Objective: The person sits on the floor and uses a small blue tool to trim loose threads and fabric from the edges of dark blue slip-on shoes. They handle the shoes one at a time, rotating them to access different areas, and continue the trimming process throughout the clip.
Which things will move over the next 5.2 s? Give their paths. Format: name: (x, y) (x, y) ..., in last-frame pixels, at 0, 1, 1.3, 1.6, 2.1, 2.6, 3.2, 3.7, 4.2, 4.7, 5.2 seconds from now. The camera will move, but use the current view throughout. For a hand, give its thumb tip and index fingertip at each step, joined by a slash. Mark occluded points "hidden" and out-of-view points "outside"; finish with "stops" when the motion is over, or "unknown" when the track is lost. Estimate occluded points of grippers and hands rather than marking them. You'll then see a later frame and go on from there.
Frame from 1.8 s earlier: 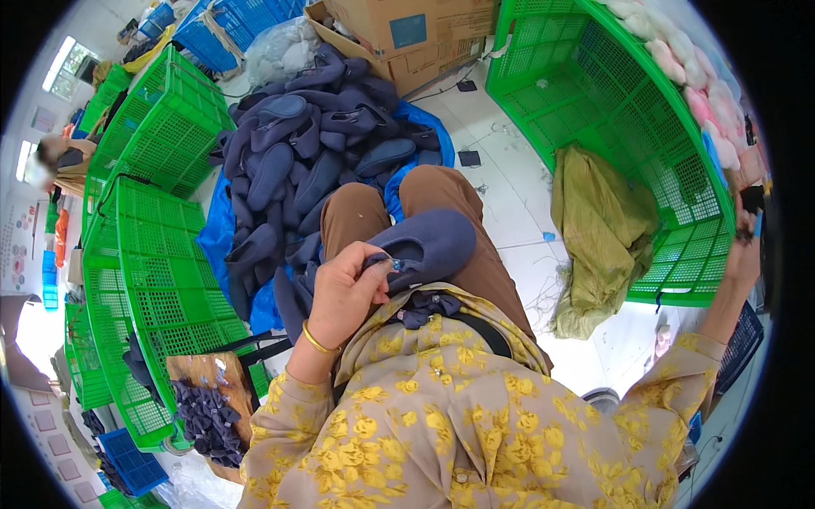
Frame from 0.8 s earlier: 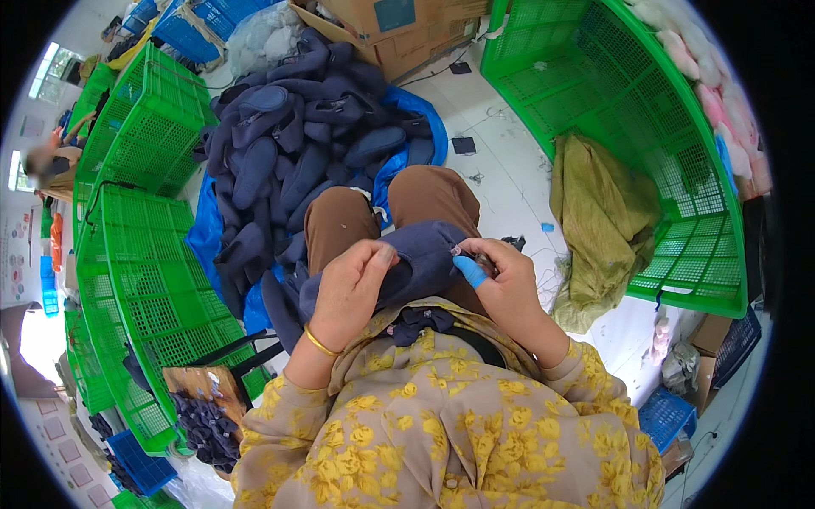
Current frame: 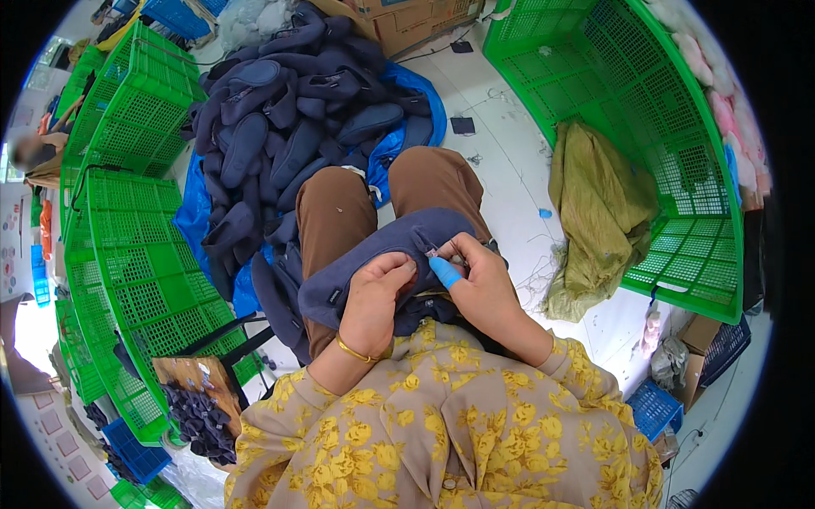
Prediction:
navy slip-on shoe with bow: (382, 258) (389, 256) (394, 255) (396, 255) (398, 255) (398, 254) (397, 255) (396, 255) (396, 256) stops
small black thread snips: (461, 263) (457, 268) (455, 271) (456, 276) (471, 287) (464, 290) (457, 288) (449, 286) (452, 272) (443, 276) (719, 200)
sewing needle with dark thread: (432, 252) hidden hidden hidden (433, 273) (432, 271) (428, 275) hidden hidden hidden hidden
left hand: (410, 264)/(417, 262) (418, 261)/(418, 260) (429, 251)/(422, 265) (425, 256)/(416, 269) (417, 266)/(419, 266) (414, 268)/(422, 261) (411, 275)/(422, 259) (410, 277)/(421, 259) (415, 279)/(426, 270) (420, 283)/(426, 280) (413, 283)/(424, 278)
right hand: (437, 262)/(444, 261) (435, 263)/(450, 266) (435, 268)/(446, 264) (435, 274)/(444, 264) (455, 292)/(446, 276) (459, 299)/(440, 278) (450, 294)/(440, 273) (442, 295)/(440, 274) (444, 273)/(440, 254) (448, 265)/(441, 252) (727, 177)/(721, 162)

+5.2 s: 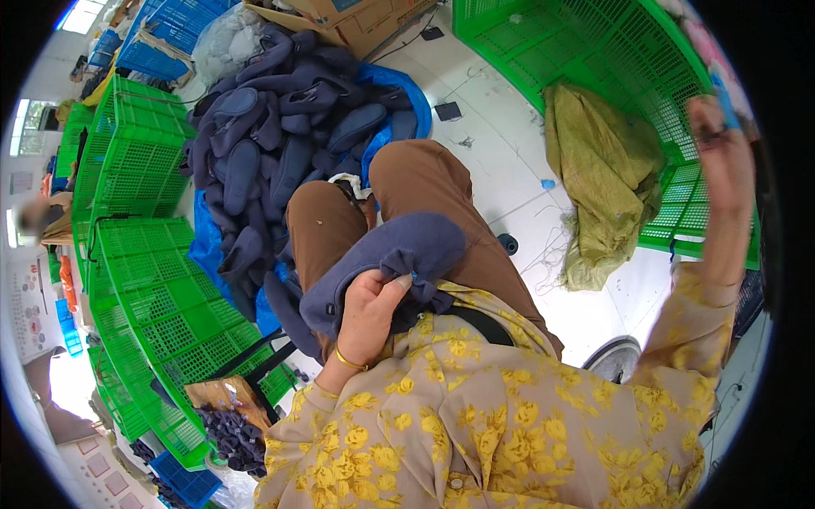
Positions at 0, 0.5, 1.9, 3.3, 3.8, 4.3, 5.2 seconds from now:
small black thread snips: (713, 132) hidden (468, 256) (459, 249) (439, 257) (448, 250) (417, 259)
left hand: (404, 280)/(416, 272) (412, 279)/(422, 277) (423, 278)/(419, 280) (420, 263)/(431, 267) (415, 264)/(421, 265) stops
right hand: (715, 104)/(705, 89) (729, 139)/(731, 123) (454, 297)/(451, 285) (467, 248)/(437, 248) (435, 261)/(437, 236) (439, 263)/(442, 234) (428, 269)/(410, 250)

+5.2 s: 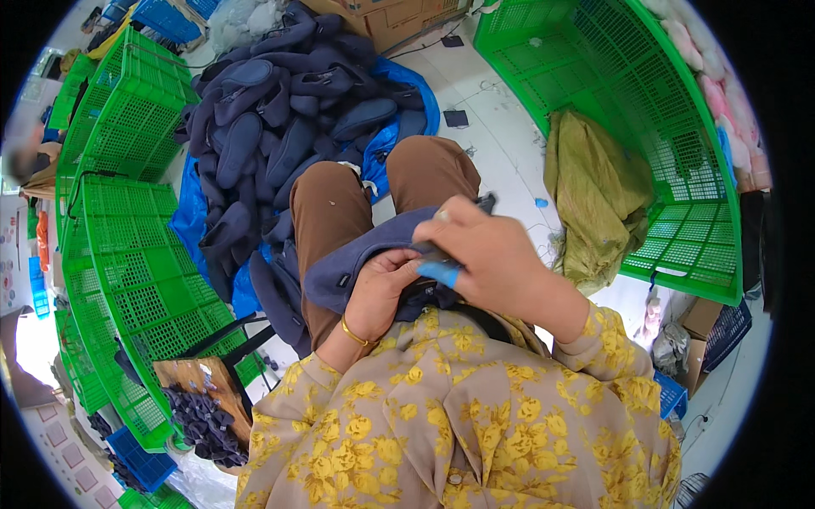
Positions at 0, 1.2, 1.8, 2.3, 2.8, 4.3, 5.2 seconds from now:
navy slip-on shoe with bow: (382, 252) (373, 259) (312, 244) (337, 230) (347, 232) (352, 232) (357, 233)
small black thread snips: (436, 252) (443, 204) (594, 103) (665, 58) (393, 286) (384, 297) (374, 300)
left hand: (423, 262)/(430, 257) (433, 261)/(433, 268) (332, 283)/(306, 269) (348, 294)/(349, 283) (346, 303)/(335, 293) (349, 306)/(344, 294) (353, 306)/(352, 294)
right hand: (444, 263)/(431, 242) (405, 218)/(402, 210) unknown

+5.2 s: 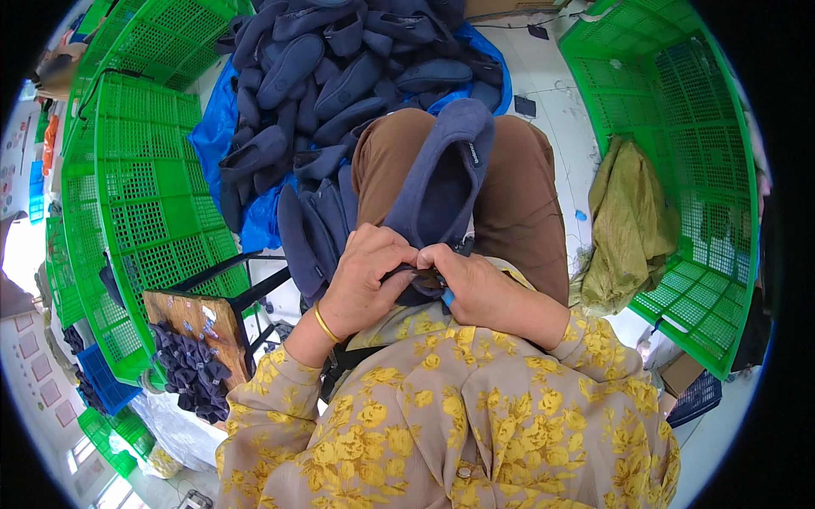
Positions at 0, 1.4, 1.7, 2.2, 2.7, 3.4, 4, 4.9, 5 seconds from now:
small black thread snips: (438, 276) (475, 273) (466, 271) (442, 253) (449, 257) (421, 262) (516, 195) (447, 271) (439, 271)
right hand: (450, 284)/(426, 260) (459, 278)/(450, 270) (460, 281)/(447, 269) (448, 264)/(437, 254) (451, 262)/(433, 253) (432, 260)/(414, 250) (462, 207)/(461, 202) (454, 279)/(446, 274) (448, 278)/(443, 273)

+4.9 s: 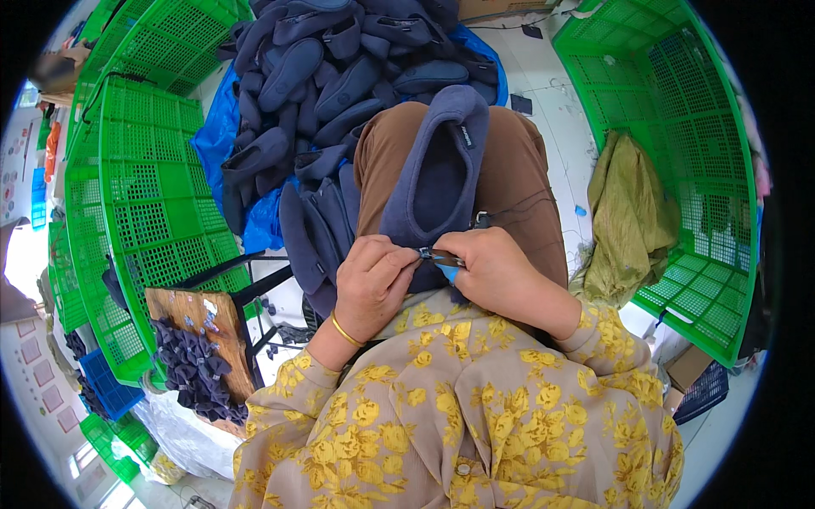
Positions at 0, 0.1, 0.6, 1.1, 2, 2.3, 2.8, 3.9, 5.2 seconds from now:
navy slip-on shoe with bow: (434, 185) (434, 185) (430, 184) (430, 183) (429, 184) (427, 182) (434, 188) (417, 213) (456, 207)
small black thread snips: (446, 258) (438, 259) (436, 265) (433, 262) (434, 245) (413, 256) (458, 191) hidden (523, 208)
left hand: (410, 264)/(412, 256) (409, 266)/(411, 257) (406, 269)/(409, 260) (407, 268)/(410, 261) (408, 270)/(415, 263) (406, 271)/(411, 263) (405, 259)/(409, 242) (518, 181)/(512, 173) (300, 116)/(291, 116)
right hand: (453, 266)/(445, 261) (447, 266)/(442, 260) (455, 274)/(441, 258) (446, 270)/(437, 253) (418, 252)/(416, 237) (426, 248)/(416, 243) (424, 192)/(416, 196) (457, 284)/(441, 249) (509, 215)/(506, 196)

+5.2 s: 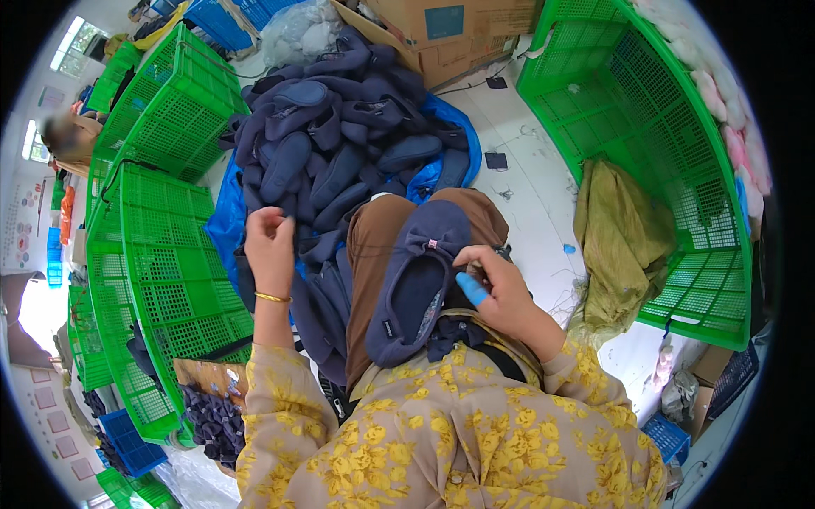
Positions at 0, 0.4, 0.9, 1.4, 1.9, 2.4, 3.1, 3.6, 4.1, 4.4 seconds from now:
navy slip-on shoe with bow: (418, 282) (420, 281) (423, 280) (424, 280) (423, 281) (428, 281) (436, 276) stops
small black thread snips: (476, 272) (533, 251) (513, 266) (494, 281) (536, 247) (527, 236) (567, 268) (485, 273) (480, 270) (478, 268)
sewing needle with dark thread: hidden hidden hidden hidden hidden (485, 233) (467, 249) (454, 260) stops
left hand: (290, 218)/(283, 218) (419, 235)/(415, 239) (421, 245)/(412, 247) (443, 254)/(446, 238) (430, 236)/(411, 246) (432, 227)/(420, 240) (463, 254)/(454, 240) (438, 248)/(434, 242) stops
right hand: (465, 281)/(459, 266) (515, 258)/(512, 254) (680, 383)/(677, 381) (483, 286)/(483, 273) (497, 235)/(506, 257) (493, 236)/(513, 254) (558, 269)/(559, 262) (472, 273)/(465, 271) (470, 272)/(461, 270) (468, 268)/(462, 268)

